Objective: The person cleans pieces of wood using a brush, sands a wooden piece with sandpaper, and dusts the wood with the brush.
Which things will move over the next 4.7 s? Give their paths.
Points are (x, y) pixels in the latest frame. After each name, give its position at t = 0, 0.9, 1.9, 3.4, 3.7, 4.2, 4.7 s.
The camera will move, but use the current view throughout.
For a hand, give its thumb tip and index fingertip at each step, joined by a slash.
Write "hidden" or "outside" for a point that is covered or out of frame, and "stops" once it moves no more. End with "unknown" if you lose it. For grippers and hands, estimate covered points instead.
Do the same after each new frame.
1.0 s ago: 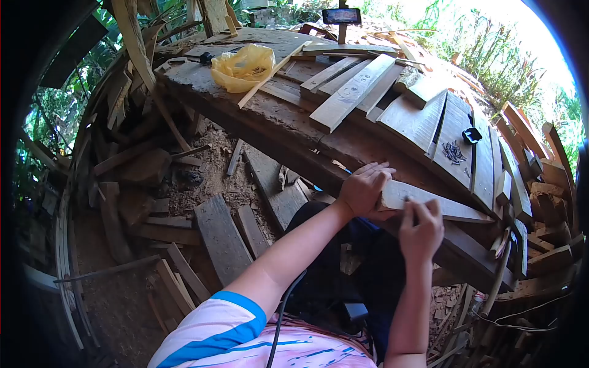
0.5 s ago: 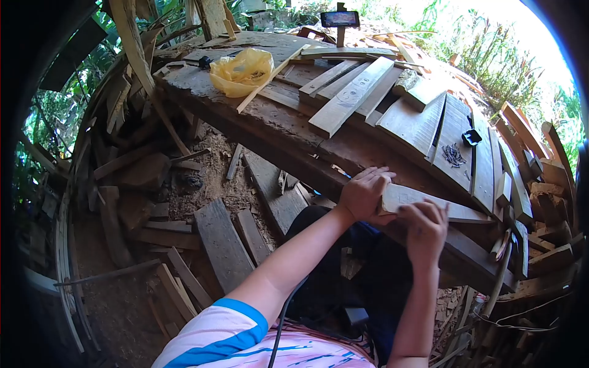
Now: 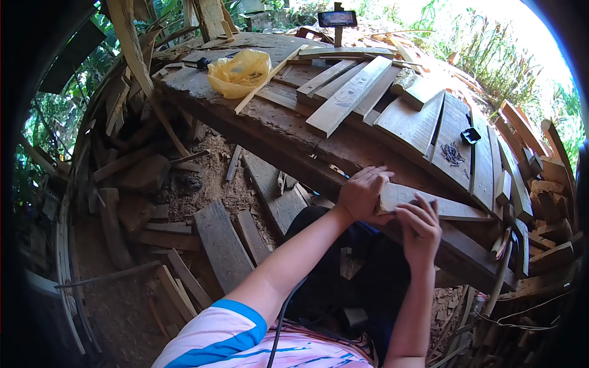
small dark nail: (393, 212) (422, 204) (390, 204) (384, 182) (423, 185) (375, 196) (376, 200)
left hand: (397, 214)/(388, 177) (398, 214)/(387, 178) (397, 214)/(384, 177) (394, 215)/(375, 178) stops
right hand: (408, 213)/(405, 210) (428, 205)/(425, 201) (400, 207)/(397, 202) (395, 187)/(394, 183) (429, 189)/(429, 186) (382, 196)/(381, 190) (384, 204)/(383, 197)

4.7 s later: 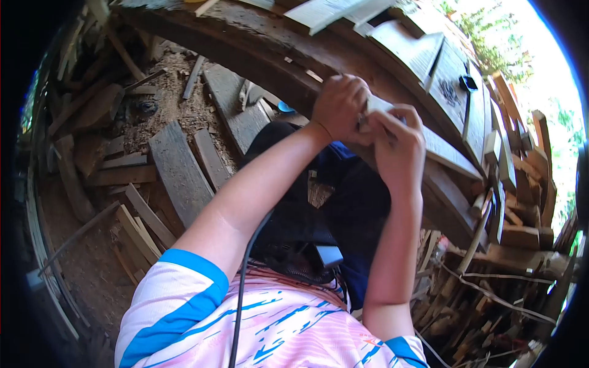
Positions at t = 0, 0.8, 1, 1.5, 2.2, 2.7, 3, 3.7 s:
pale wooden plank: (426, 141) (424, 137) (424, 138) (423, 139) (423, 141) (412, 131) (419, 136) (418, 135)
small dark nail: (364, 118) (367, 124) hidden hidden hidden (417, 116) (440, 140) (441, 151)
left hand: (377, 130)/(365, 98) (381, 141)/(364, 96) (379, 135)/(364, 96) (376, 128)/(367, 99) (370, 120)/(365, 96) (383, 142)/(367, 95) (380, 139)/(364, 95) (383, 137)/(366, 93)
right hand: (375, 124)/(373, 116) (377, 128)/(375, 122) (375, 106)/(374, 100) (372, 105)/(371, 99) (376, 103)/(375, 99) (420, 120)/(418, 119) (437, 143)/(438, 141) (445, 151)/(447, 149)

